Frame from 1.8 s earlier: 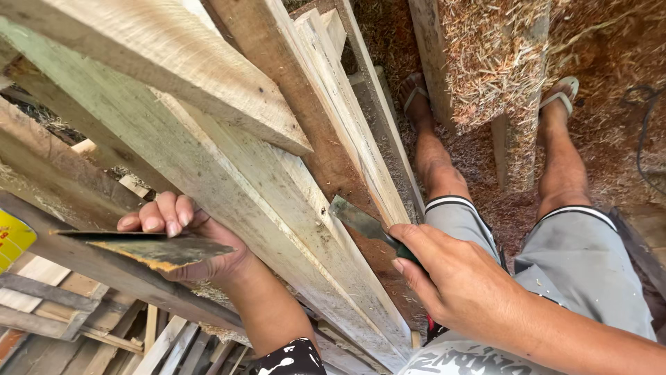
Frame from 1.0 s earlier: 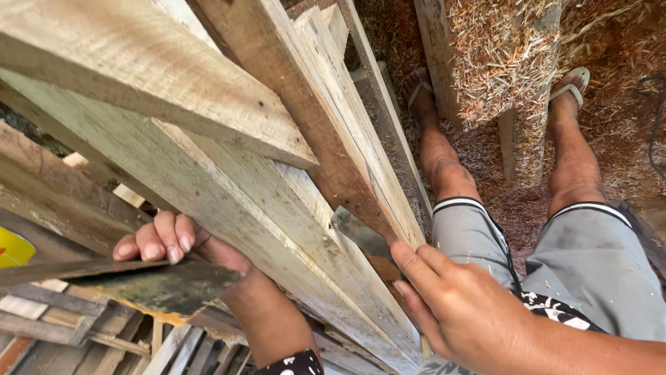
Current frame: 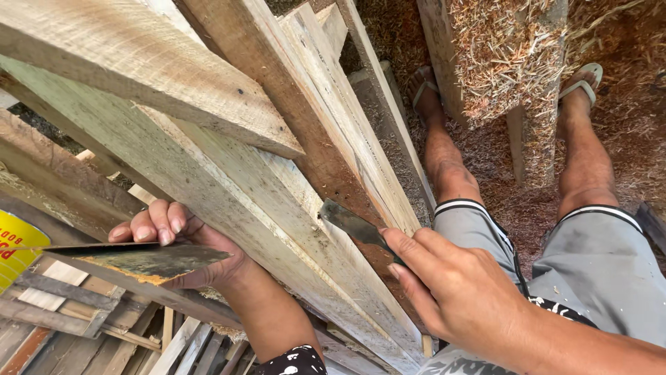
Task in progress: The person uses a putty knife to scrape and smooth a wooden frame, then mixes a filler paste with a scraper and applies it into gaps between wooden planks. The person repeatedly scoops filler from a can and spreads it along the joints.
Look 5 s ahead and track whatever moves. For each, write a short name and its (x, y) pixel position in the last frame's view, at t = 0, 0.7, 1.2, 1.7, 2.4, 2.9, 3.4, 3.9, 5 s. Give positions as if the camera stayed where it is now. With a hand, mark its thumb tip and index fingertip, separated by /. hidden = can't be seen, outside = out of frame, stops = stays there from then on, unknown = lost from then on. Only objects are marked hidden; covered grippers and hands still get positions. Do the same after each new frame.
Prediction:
chisel with dark green handle: (379, 237) (377, 235) (400, 236) (380, 231) (385, 213) (380, 207) (381, 225) (387, 236) outside
metal scraper with red smear: (88, 247) (87, 250) (71, 240) (85, 244) (72, 259) (72, 272) (74, 269) (73, 256) (92, 249)
dark metal scraper with orange-crusted edge: (151, 261) (159, 268) (156, 250) (161, 257) (155, 279) (161, 300) (156, 303) (144, 287) (178, 235)
left hand: (151, 272)/(128, 237) (143, 273)/(126, 240) (138, 256)/(122, 229) (154, 272)/(128, 234) (128, 268)/(130, 245) (121, 263)/(129, 253) (126, 256)/(131, 251) (124, 256)/(126, 243) (171, 254)/(140, 239)
right hand: (400, 274)/(386, 231) (394, 269)/(381, 228) (420, 269)/(410, 227) (412, 270)/(386, 221) (422, 223)/(383, 200) (437, 215)/(374, 188) (409, 237)/(383, 211) (402, 254)/(391, 225) outside

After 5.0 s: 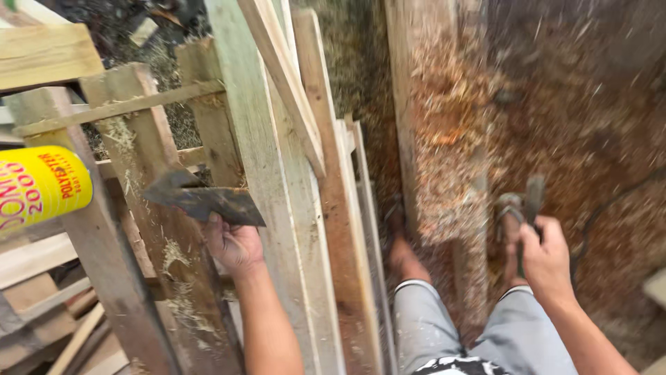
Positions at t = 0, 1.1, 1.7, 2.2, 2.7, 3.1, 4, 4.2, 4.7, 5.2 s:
chisel with dark green handle: (531, 214) (592, 249) (351, 264) (367, 302) (387, 352) outside (202, 314) (200, 342) stops
metal scraper with red smear: (175, 190) outside outside outside outside outside outside outside outside (486, 371)
dark metal scraper with orange-crusted edge: (224, 205) outside outside outside outside outside outside outside outside (663, 286)
left hand: (214, 214)/(200, 199) outside outside outside outside outside outside outside outside outside
right hand: (527, 224)/(527, 220) (546, 208)/(532, 205) (318, 227)/(321, 228) unknown

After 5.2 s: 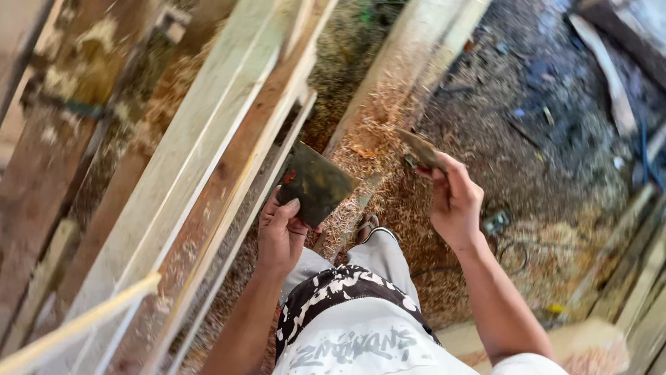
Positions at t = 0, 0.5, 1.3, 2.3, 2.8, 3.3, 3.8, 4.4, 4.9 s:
metal scraper with red smear: (315, 184) (375, 187) (607, 244) outside outside outside outside outside outside
dark metal scraper with orange-crusted edge: (421, 151) (414, 195) outside outside outside outside outside outside outside
left hand: (292, 202)/(295, 184) (347, 183)/(353, 177) (589, 235)/(598, 231) outside outside outside outside outside outside
right hand: (435, 174)/(431, 154) (425, 229)/(428, 205) outside outside outside outside outside outside outside

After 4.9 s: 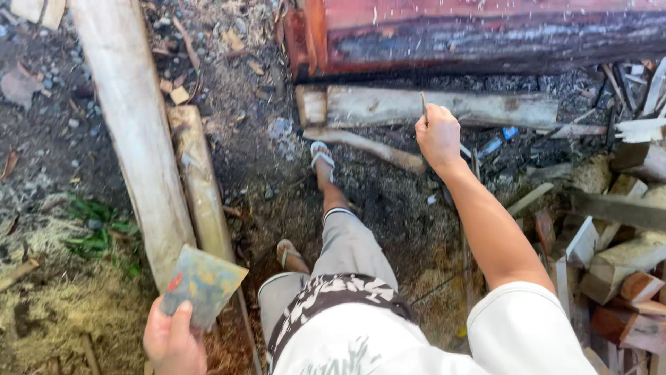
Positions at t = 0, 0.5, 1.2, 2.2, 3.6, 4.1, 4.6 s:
metal scraper with red smear: (203, 285) (236, 185) (216, 175) (84, 268) outside outside outside
dark metal scraper with orange-crusted edge: (424, 107) (398, 124) (366, 146) (109, 178) outside outside outside
left hand: (187, 303)/(183, 283) (218, 185)/(218, 173) (200, 187)/(196, 174) (74, 301)/(61, 280) outside outside outside
right hand: (423, 113)/(426, 110) (402, 125)/(404, 125) (377, 135)/(372, 134) (106, 154)/(103, 154) outside outside outside

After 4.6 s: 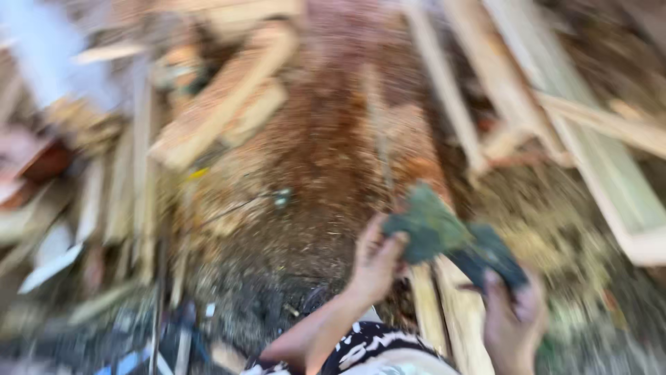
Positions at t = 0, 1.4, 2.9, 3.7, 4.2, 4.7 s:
metal scraper with red smear: (425, 224) (434, 215) (441, 218) (454, 221) (463, 211) (468, 227)
dark metal scraper with orange-crusted edge: (487, 257) (489, 248) (504, 259) (489, 273) (532, 281) (558, 275)
left hand: (402, 236)/(403, 226) (412, 221)/(413, 219) (420, 219)/(419, 220) (432, 219)/(432, 218) (440, 210)/(440, 211) (445, 220)/(449, 218)
right hand: (492, 277)/(497, 259) (492, 262)/(498, 247) (508, 276)/(519, 267) (480, 288)/(489, 272) (537, 298)/(549, 291) (579, 293)/(592, 268)

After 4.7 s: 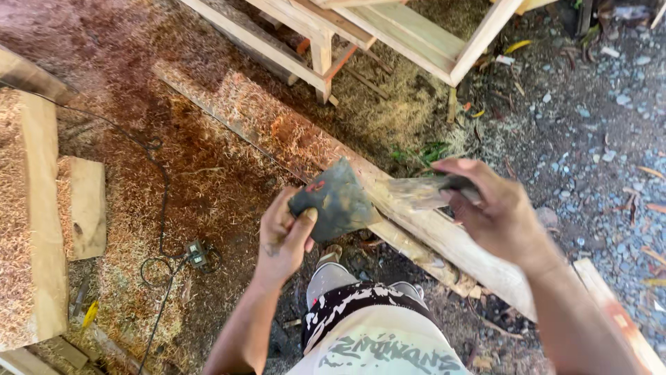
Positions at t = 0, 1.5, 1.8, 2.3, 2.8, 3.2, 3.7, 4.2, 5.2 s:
metal scraper with red smear: (335, 201) (421, 186) (549, 231) (658, 257) (650, 210) (625, 112) outside outside outside
dark metal scraper with orange-crusted edge: (421, 192) (524, 221) (562, 269) outside outside outside outside outside outside
left hand: (313, 213)/(315, 208) (401, 189)/(407, 179) (530, 225)/(533, 214) (640, 248)/(638, 240) (635, 203)/(634, 201) (617, 103)/(613, 103) outside outside outside
right hand: (444, 192)/(437, 168) (529, 241)/(536, 223) (560, 287)/(568, 271) outside outside outside outside outside outside

